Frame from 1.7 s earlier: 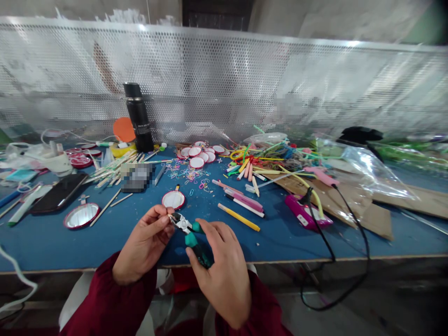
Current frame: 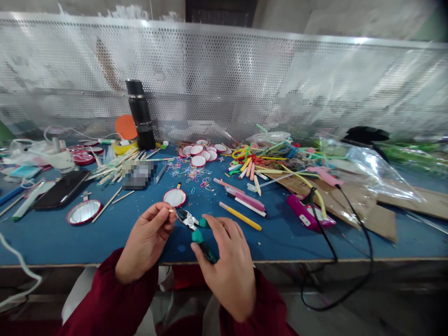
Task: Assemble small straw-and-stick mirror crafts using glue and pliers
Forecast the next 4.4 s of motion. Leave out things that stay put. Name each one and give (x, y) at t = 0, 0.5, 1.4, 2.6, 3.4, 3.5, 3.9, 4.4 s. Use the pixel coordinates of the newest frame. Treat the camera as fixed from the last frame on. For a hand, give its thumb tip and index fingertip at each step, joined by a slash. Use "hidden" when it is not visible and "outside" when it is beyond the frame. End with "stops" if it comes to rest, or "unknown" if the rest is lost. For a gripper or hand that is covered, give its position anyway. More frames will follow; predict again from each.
green-handled cutting pliers: (198, 230) (196, 230) (209, 217) (214, 224) stops
short pale stick: (171, 210) (173, 214) (172, 213) (195, 231) (188, 255) (182, 250) (191, 250) (187, 247)
left hand: (169, 208)/(170, 210) (173, 211)/(173, 212) (170, 206)/(169, 221) (193, 231)/(190, 241) (183, 251)/(183, 267) (181, 247)/(181, 264) (191, 250)/(189, 237) (190, 251)/(191, 240)
right hand: (195, 240)/(203, 216) (194, 242)/(199, 219) (201, 230)/(216, 210) (200, 219)/(199, 239) (195, 243)/(197, 272) (190, 246)/(189, 268) (191, 238)/(191, 249) (185, 245)/(188, 256)

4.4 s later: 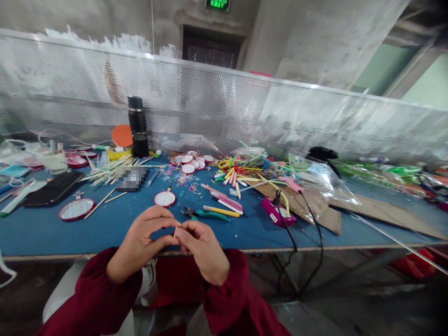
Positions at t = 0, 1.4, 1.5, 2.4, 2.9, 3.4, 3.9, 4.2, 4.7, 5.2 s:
green-handled cutting pliers: (199, 215) (199, 215) (199, 215) (199, 215) (199, 215) (199, 215) (199, 215) (197, 218) (207, 205) (210, 200)
left hand: (178, 235)/(180, 227) (178, 230)/(172, 237) (178, 229)/(172, 235) (176, 232)/(172, 235) (176, 228)/(173, 235) (175, 227)/(173, 232) (175, 226)/(172, 228) (174, 225)/(171, 227) (174, 226)/(171, 228) (174, 229)/(170, 228)
right hand: (175, 228)/(176, 241) (183, 222)/(185, 233) (182, 222)/(183, 231) (181, 227)/(184, 236) (183, 222)/(187, 236) (187, 217)/(190, 236) (216, 229)/(214, 242) (209, 238)/(214, 236) (215, 220)/(216, 223) (239, 218)/(238, 218)

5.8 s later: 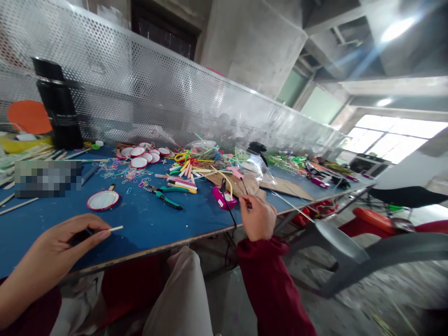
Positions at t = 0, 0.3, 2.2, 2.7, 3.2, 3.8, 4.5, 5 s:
short pale stick: (115, 229) (116, 229) (118, 228) (118, 229) (115, 220) (113, 210) (112, 210) (118, 215)
pink hot glue gun: (237, 173) (237, 173) (267, 156) (262, 159) (187, 196) (158, 191) (150, 211) (154, 195)
clear plastic bag: (258, 169) (258, 169) hidden (298, 195) (283, 193) stops
right hand: (242, 198)/(241, 198) (238, 178)/(237, 178) (257, 158)/(261, 156) (258, 164)/(254, 175) (180, 214)/(173, 204) (151, 206)/(151, 206) (142, 223)/(142, 222) (133, 209)/(141, 205)

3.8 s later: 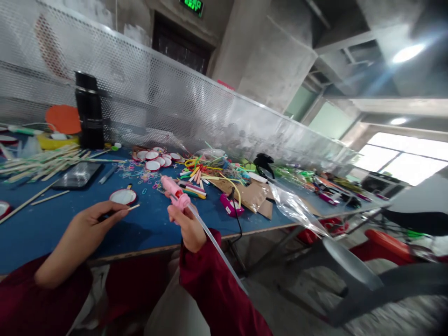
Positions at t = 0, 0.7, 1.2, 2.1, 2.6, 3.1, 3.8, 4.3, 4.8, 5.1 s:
short pale stick: (133, 207) (132, 207) (137, 212) (138, 215) (134, 210) (134, 211) (128, 204) stops
pink hot glue gun: (175, 193) (166, 211) (170, 197) (167, 199) (169, 204) (167, 203) (162, 213) (158, 220) stops
left hand: (131, 211)/(129, 210) (128, 209)/(128, 209) (132, 213)/(132, 213) (134, 215)/(132, 218) (128, 211)/(128, 212) (129, 212)/(127, 211) (122, 206)/(121, 208) stops
right hand: (168, 206)/(167, 207) (158, 221)/(157, 221) (152, 208)/(157, 205) (146, 211)/(153, 207) (159, 211)/(158, 214) (160, 215)/(156, 211) unknown

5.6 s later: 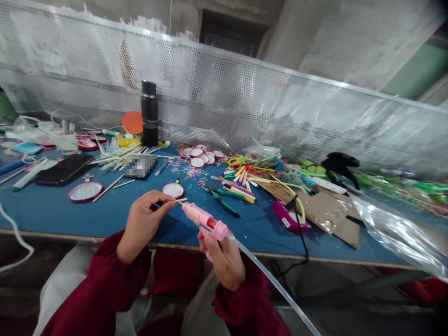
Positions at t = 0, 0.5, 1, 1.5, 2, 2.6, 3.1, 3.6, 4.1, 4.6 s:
right hand: (204, 233)/(197, 238) (205, 232)/(199, 242) (205, 232)/(203, 248) stops

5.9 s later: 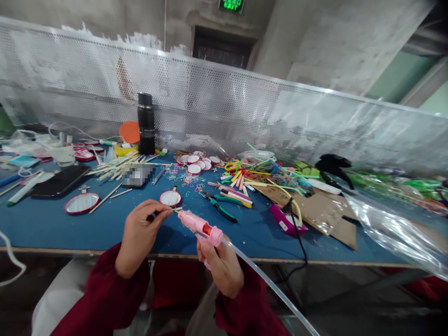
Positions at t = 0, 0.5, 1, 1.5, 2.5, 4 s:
short pale stick: (176, 209) (176, 208) (171, 205) (172, 207) (174, 212) (185, 223)
pink hot glue gun: (199, 227) (202, 226) (231, 210) (260, 189) (262, 205) (262, 205)
left hand: (171, 209)/(172, 212) (170, 208)/(170, 211) (168, 207)/(168, 209) (168, 207)/(167, 209) (170, 214)/(167, 214) (180, 224)/(178, 227)
right hand: (203, 239)/(201, 258) (205, 238)/(201, 254) (223, 224)/(222, 218) (268, 191)/(266, 188) (195, 232)/(198, 232) (190, 222)/(191, 224)

